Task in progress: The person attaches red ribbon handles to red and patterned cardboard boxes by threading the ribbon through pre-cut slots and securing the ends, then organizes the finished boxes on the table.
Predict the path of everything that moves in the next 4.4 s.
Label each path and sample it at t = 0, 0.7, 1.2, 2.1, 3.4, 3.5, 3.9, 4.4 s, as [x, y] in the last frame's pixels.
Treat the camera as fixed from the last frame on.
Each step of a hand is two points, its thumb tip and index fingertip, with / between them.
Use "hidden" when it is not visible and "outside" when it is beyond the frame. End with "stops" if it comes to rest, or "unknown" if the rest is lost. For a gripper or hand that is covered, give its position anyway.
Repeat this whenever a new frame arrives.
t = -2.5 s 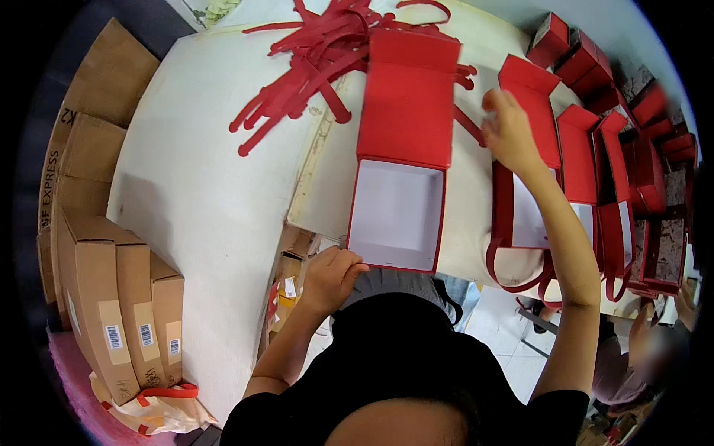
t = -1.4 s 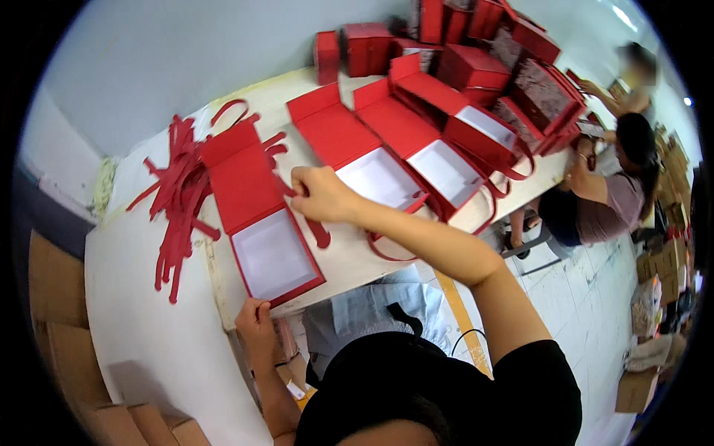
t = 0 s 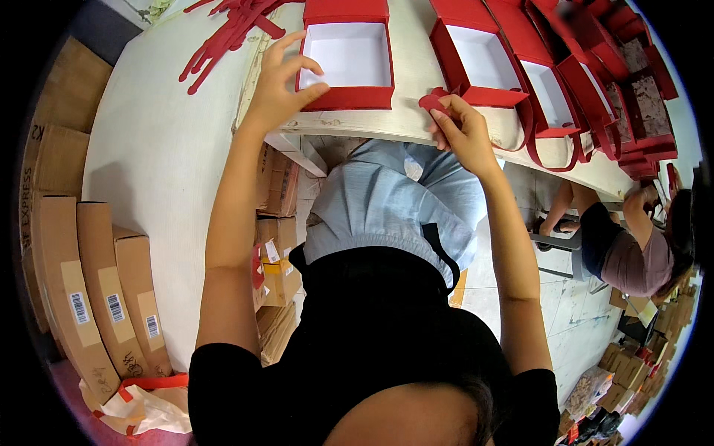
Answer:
red gift box with white interior: [346, 45] [344, 38] [347, 42] [359, 62] [376, 64] [377, 65] [392, 54] [394, 50]
red ribbon handle: [437, 100] [448, 106] [460, 107] [455, 94] [477, 102] [479, 104] [468, 123] [474, 140]
left hand: [322, 85]/[318, 68] [312, 108]/[287, 100] [321, 119]/[294, 110] [332, 145]/[308, 140] [356, 146]/[321, 138] [354, 147]/[323, 139] [343, 132]/[335, 115] [381, 138]/[389, 131]
right hand: [437, 111]/[432, 110] [429, 122]/[429, 124] [399, 117]/[399, 111] [407, 124]/[411, 119] [437, 134]/[435, 124] [437, 139]/[435, 129] [418, 159]/[416, 148] [404, 158]/[413, 149]

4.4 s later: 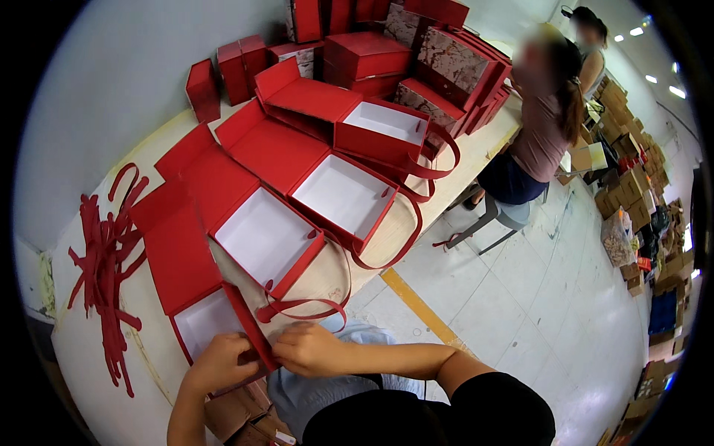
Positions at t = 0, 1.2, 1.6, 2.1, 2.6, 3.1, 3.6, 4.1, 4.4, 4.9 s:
red gift box with white interior: [203, 301] [202, 294] [201, 297] [199, 299] [206, 300] [209, 300] [218, 306] [201, 305] stops
red ribbon handle: [318, 302] [322, 313] [324, 311] [328, 309] [311, 303] [301, 306] [359, 320] [339, 332] [336, 280] [347, 347]
left hand: [257, 367]/[259, 354] [256, 361]/[256, 352] [260, 362]/[258, 356] [259, 365]/[262, 351] [272, 356]/[268, 348] [275, 351]/[268, 335] [273, 387]/[257, 365] [246, 381]/[230, 379] [248, 380]/[235, 377] [246, 378]/[235, 369]
right hand: [285, 363]/[284, 353] [279, 358]/[277, 349] [283, 375]/[256, 350] [278, 368]/[255, 348] [296, 347]/[280, 323] [300, 335]/[283, 326] [373, 330]/[364, 321] [355, 333]/[350, 330] [365, 250]/[367, 246] [384, 326]/[379, 324]

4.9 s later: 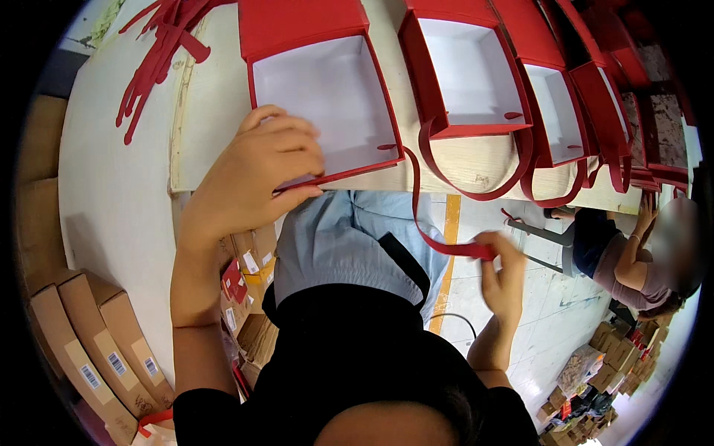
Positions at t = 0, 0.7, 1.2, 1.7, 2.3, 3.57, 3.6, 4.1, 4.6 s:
red gift box with white interior: [316, 72] [313, 70] [313, 70] [324, 62] [359, 70] stops
red ribbon handle: [430, 237] [392, 226] [352, 230] [295, 254] [330, 245] [337, 235] [337, 236] [330, 242] [329, 239]
left hand: [309, 191]/[307, 172] [321, 273]/[313, 220] [236, 237]/[240, 234] [235, 210]/[241, 180] [286, 208]/[285, 165] [303, 184]/[300, 181] [303, 183]/[300, 180] [300, 186]/[294, 179] [298, 188]/[296, 179]
right hand: [483, 250]/[479, 244] [393, 203]/[383, 218] [395, 245]/[403, 234] [301, 192]/[303, 159] [338, 198]/[362, 188] [339, 195]/[369, 188] [338, 195]/[369, 189] [339, 196]/[367, 189] [339, 199]/[360, 189]

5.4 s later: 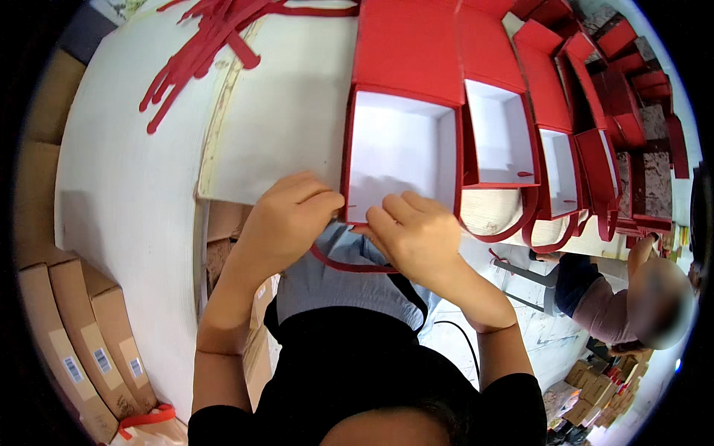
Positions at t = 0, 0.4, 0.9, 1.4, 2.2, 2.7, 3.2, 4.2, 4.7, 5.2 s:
red gift box with white interior: [406, 117] [405, 107] [403, 103] [404, 108] [408, 104] [413, 111] [403, 105] outside outside outside
red ribbon handle: [357, 268] [373, 263] [368, 260] [378, 273] [367, 274] [366, 266] [376, 249] [363, 178] outside [425, 2]
left hand: [330, 209]/[336, 203] [329, 209]/[329, 202] [326, 211]/[327, 205] [351, 211]/[332, 182] [338, 210]/[323, 181] [352, 238]/[331, 188] [331, 213]/[337, 205] [284, 172]/[287, 165] [272, 152]/[274, 149] [271, 158]/[271, 155]
right hand: [366, 230]/[386, 227] [355, 209]/[359, 206] [355, 217]/[358, 208] [355, 216]/[355, 208] [346, 221]/[347, 209] [418, 249]/[427, 220] [430, 228]/[439, 221] [441, 121]/[445, 110] outside outside

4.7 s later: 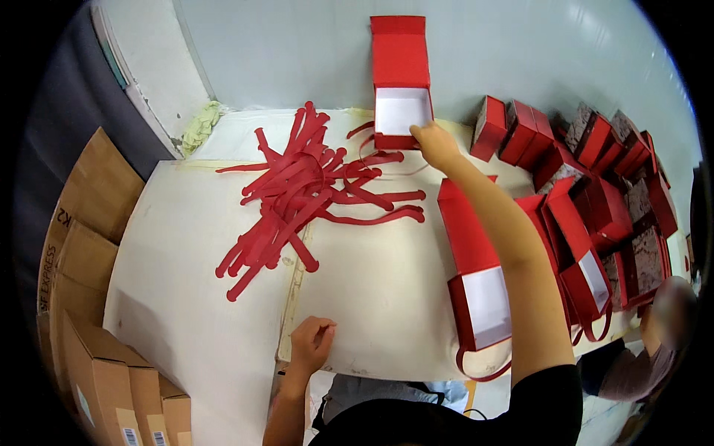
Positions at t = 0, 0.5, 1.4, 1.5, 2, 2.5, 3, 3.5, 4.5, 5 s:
red gift box with white interior: [402, 95] [458, 118] [470, 115] stops
red ribbon handle: [396, 174] [435, 167] [475, 168] stops
red gift box with ribbon handle: [480, 273] [480, 273] [482, 281] [469, 266] [457, 189] [421, 134] [421, 97] [420, 99] [432, 104] [432, 104]
red gift box with ribbon handle: [541, 240] [541, 240] [541, 240] [541, 240] [541, 240] [541, 240] [541, 240] [541, 240] [541, 240] [546, 263]
pile of red ribbons: [290, 192] [290, 192] [290, 192] [290, 192] [281, 196] [270, 213] [275, 208] stops
left hand: [330, 327]/[331, 325] [329, 331]/[329, 329] [331, 327]/[332, 325] [326, 319]/[329, 315] [371, 179]/[363, 157] [335, 212]/[337, 192] [334, 229]/[336, 208] [332, 227]/[335, 207] [329, 221]/[333, 203] [325, 218]/[329, 201]
right hand: [423, 141]/[417, 135] [462, 156]/[460, 147] [487, 199]/[479, 184] [478, 179]/[470, 164] [502, 113]/[496, 97] [442, 68]/[444, 66] [444, 55]/[438, 49] [406, 136]/[412, 118] [450, 167]/[446, 155] [532, 340]/[532, 332]

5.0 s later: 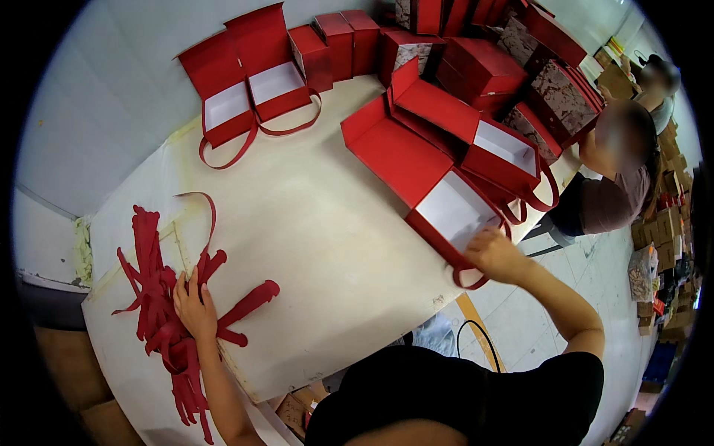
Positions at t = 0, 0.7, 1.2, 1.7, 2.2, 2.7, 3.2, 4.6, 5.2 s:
red gift box with ribbon handle: [437, 195] [166, 128] [180, 121] [169, 122] [172, 120] [174, 119] [174, 128] [168, 134] [168, 134]
red gift box with ribbon handle: [477, 134] [477, 134] [477, 134] [477, 134] [473, 138] [481, 143] [480, 141] [269, 64] [271, 63]
left hand: [202, 287]/[193, 269] [210, 287]/[198, 270] [213, 289]/[201, 274] [209, 287]/[197, 273] [204, 280]/[184, 260] [209, 165]/[187, 146] [192, 191]/[190, 195] [230, 201]/[223, 188] [231, 200]/[223, 186]
right hand: [476, 265]/[471, 258] [202, 202]/[194, 202] [175, 167]/[169, 163] [176, 161]/[174, 141] [519, 163]/[513, 143] [529, 214]/[525, 201] [538, 191]/[541, 189] [271, 60]/[265, 62] [270, 71]/[269, 66]

